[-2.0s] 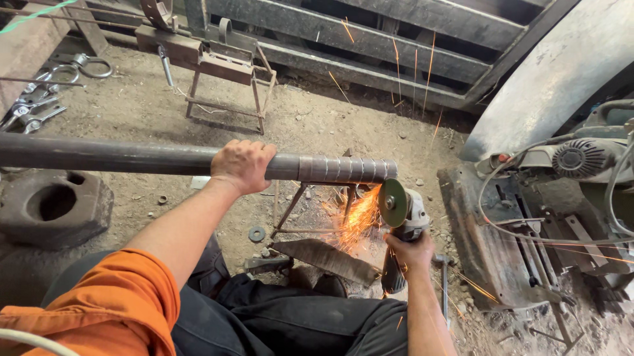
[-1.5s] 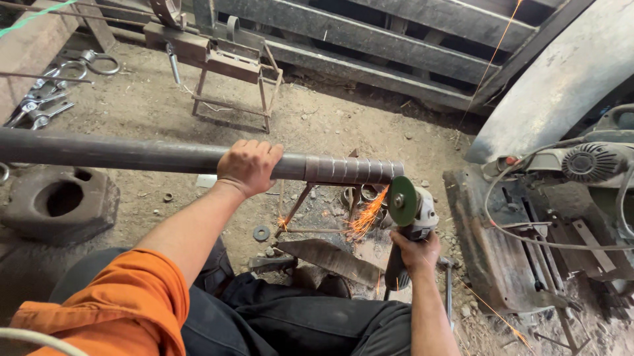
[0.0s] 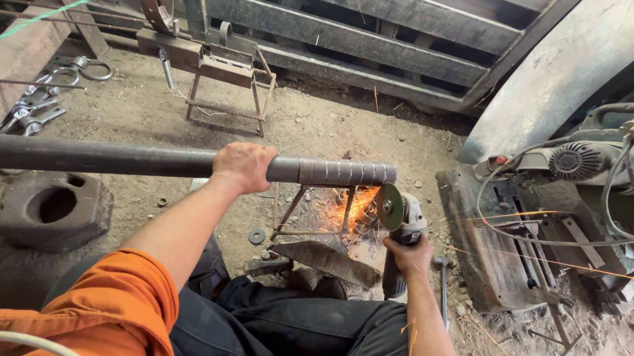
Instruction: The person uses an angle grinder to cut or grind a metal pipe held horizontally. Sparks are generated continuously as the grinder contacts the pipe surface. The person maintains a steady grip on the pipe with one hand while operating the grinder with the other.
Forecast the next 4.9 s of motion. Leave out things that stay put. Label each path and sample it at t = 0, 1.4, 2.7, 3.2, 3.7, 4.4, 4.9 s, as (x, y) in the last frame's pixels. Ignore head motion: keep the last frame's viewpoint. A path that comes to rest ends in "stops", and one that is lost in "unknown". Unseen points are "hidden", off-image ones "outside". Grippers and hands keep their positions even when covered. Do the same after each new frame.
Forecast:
angle grinder with green disc: (400, 227) (406, 223) (403, 225) (405, 225) stops

